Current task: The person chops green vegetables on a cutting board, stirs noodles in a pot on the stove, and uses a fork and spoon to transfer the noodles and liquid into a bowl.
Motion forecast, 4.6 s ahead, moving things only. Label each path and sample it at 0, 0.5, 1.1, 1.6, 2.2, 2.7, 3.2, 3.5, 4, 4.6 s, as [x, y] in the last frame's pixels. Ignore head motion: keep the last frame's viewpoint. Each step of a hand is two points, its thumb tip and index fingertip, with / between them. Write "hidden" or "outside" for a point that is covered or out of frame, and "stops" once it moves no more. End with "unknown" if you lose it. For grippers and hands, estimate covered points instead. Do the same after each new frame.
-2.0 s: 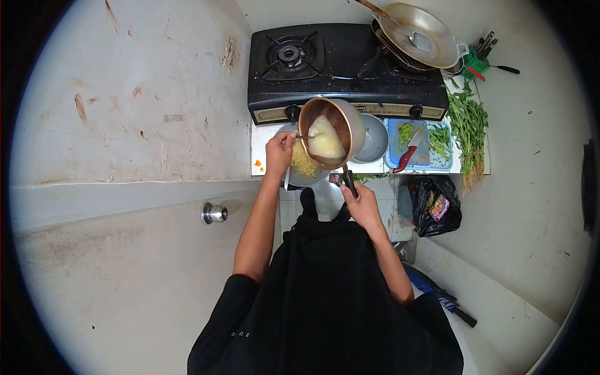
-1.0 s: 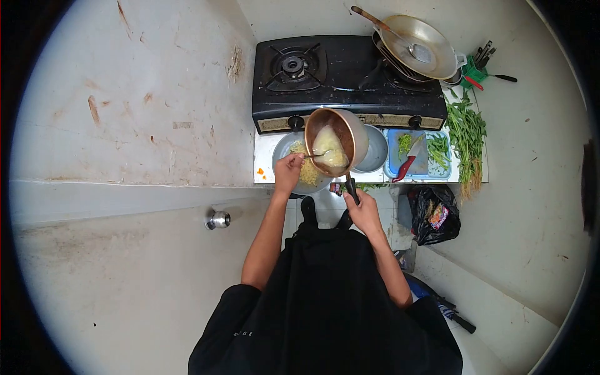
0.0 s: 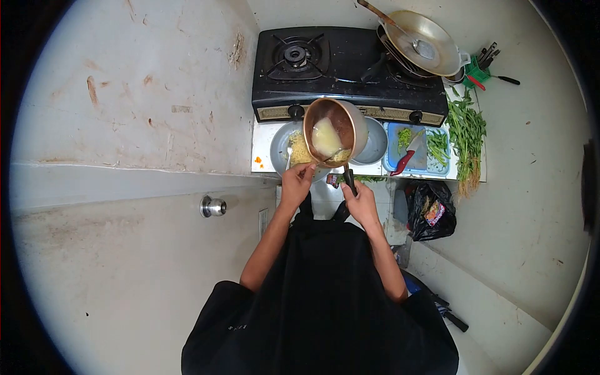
metal spoon: [326, 160] [327, 162] [302, 147] [285, 146] [307, 124] [309, 125] [306, 131] [305, 134] [308, 138] [311, 142]
left hand: [314, 164]/[313, 163] [314, 161]/[317, 164] [283, 152]/[288, 152] [274, 153]/[273, 148] [299, 129]/[299, 124] [299, 118]/[297, 117] [295, 121]/[294, 122] [294, 124]/[293, 125] [295, 129]/[294, 129] [296, 132]/[295, 133]

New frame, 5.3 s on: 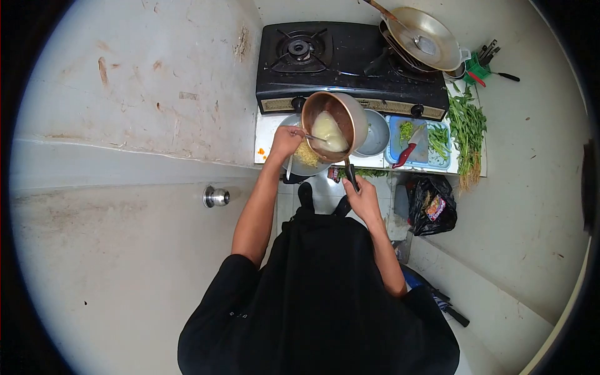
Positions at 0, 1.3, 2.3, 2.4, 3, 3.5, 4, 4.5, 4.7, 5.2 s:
copper saucepan with black handle: [334, 127] [345, 123] [340, 124] [338, 126] [335, 126] [336, 124] [336, 123] [345, 122] [350, 119] [351, 119]
metal spoon: [317, 138] [299, 136] [308, 114] [312, 112] [310, 124] [314, 134] [325, 141] [302, 133] [290, 134] [296, 138]
left hand: [302, 130]/[303, 134] [276, 131]/[278, 136] [297, 116]/[296, 114] [302, 114]/[301, 112] [299, 115]/[297, 114] [302, 125]/[301, 127] [305, 133]/[308, 133] [283, 127]/[285, 131] [271, 129]/[274, 133] [287, 138]/[287, 138]
right hand: [345, 179]/[346, 180] [351, 176]/[351, 178] [349, 177]/[353, 186] [348, 178]/[353, 186] [346, 180]/[346, 179] [347, 178]/[347, 176] [346, 177]/[345, 174] [351, 174]/[354, 183] [354, 173]/[354, 180] [357, 172]/[357, 179]

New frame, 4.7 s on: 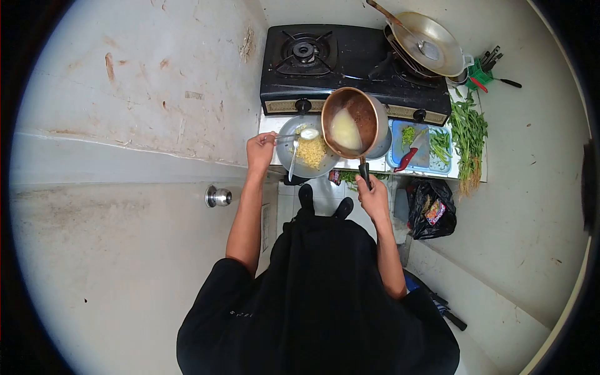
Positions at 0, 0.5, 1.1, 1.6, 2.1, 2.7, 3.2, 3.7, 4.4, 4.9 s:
copper saucepan with black handle: [353, 123] [355, 123] [346, 127] [340, 130] [341, 127] [351, 124] [352, 124] [340, 127] [340, 127] [348, 126]
metal spoon: [293, 136] [299, 140] [309, 120] [317, 122] [318, 141] [299, 132] [287, 129] [315, 123] [321, 139] [289, 131]
left hand: [275, 131]/[277, 134] [291, 140]/[291, 140] [292, 121]/[293, 118] [306, 117]/[304, 115] [302, 133]/[304, 136] [277, 126]/[280, 129] [271, 125]/[270, 124] [300, 119]/[299, 119] [302, 131]/[302, 136] [267, 127]/[269, 130]

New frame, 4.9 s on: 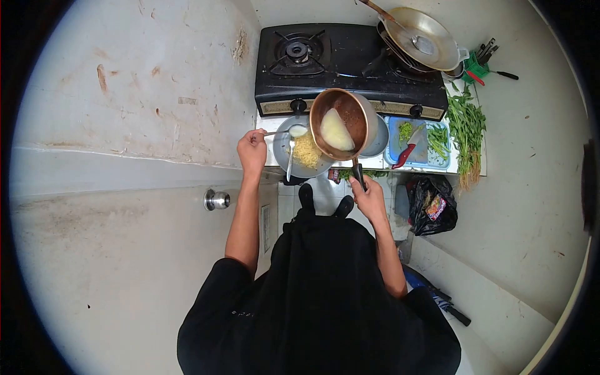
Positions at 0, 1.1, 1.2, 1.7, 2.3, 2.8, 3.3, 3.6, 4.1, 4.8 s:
copper saucepan with black handle: [343, 125] [338, 125] [338, 125] [340, 125] [347, 123] [345, 120] [330, 100] [318, 81] [313, 73] [321, 90]
metal spoon: [284, 132] [318, 139] [318, 139] [303, 131] [283, 132] [278, 130] [268, 139] [271, 149] [261, 118] [299, 109]
left hand: [262, 129]/[264, 132] [299, 132]/[299, 134] [298, 132]/[298, 135] [281, 127]/[284, 130] [263, 131]/[262, 131] [259, 132]/[259, 133] [257, 144]/[256, 142] [261, 152]/[262, 151] [240, 129]/[246, 126] [279, 103]/[284, 104]
right hand: [352, 177]/[350, 180] [348, 179]/[347, 180] [348, 179]/[347, 179] [350, 179]/[348, 180] [356, 176]/[356, 183] [357, 171]/[355, 181] [347, 149]/[343, 158] [334, 129]/[330, 138] [327, 119]/[325, 129] [343, 138]/[340, 147]

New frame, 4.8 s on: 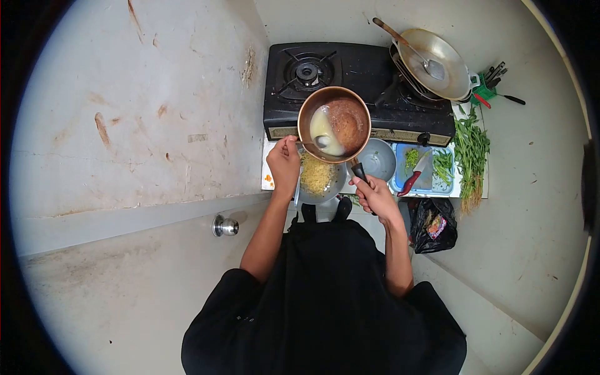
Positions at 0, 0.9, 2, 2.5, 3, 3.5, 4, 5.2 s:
copper saucepan with black handle: [335, 125] [341, 120] [309, 66] [303, 59] stops
metal spoon: [310, 142] [293, 159] [296, 171] [297, 166] [299, 165] [291, 165] [296, 160] [308, 169]
left hand: [291, 135]/[296, 135] [267, 157]/[273, 157] [283, 170]/[284, 167] [285, 166]/[286, 162] [287, 163]/[289, 160] [279, 163]/[280, 160] [285, 159]/[286, 156] [310, 173]/[310, 169]
right hand: [355, 176]/[351, 184] [359, 170]/[357, 178] [320, 100]/[316, 111] [309, 85]/[302, 93] [309, 89]/[303, 98] [312, 84]/[306, 93] [316, 83]/[310, 93] [311, 179]/[311, 166]

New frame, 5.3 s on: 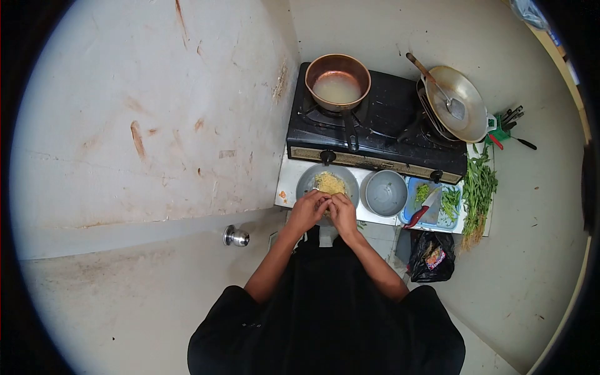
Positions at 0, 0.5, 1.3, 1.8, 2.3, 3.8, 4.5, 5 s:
metal spoon: [325, 196] [349, 194] [345, 186] hidden hidden [343, 187] [352, 188] [348, 189]
metal fork: [311, 208] [311, 208] [315, 193] hidden hidden [305, 208] [316, 195] [314, 196]
yellow noodles: [330, 184] [330, 184] [335, 204] [335, 211] [334, 212] [329, 204] stops
left hand: [329, 201]/[327, 193] [314, 223]/[302, 212] [316, 184]/[314, 181] [330, 183]/[332, 178] [325, 185]/[328, 180] [292, 199]/[296, 201] [305, 186]/[309, 186] [304, 188]/[309, 190]
right hand: [330, 203]/[329, 194] [355, 192]/[355, 188] [351, 183]/[349, 177] [336, 189]/[333, 184] [335, 186]/[332, 181] [348, 180]/[347, 176] [360, 184]/[359, 183] [354, 183]/[354, 181]

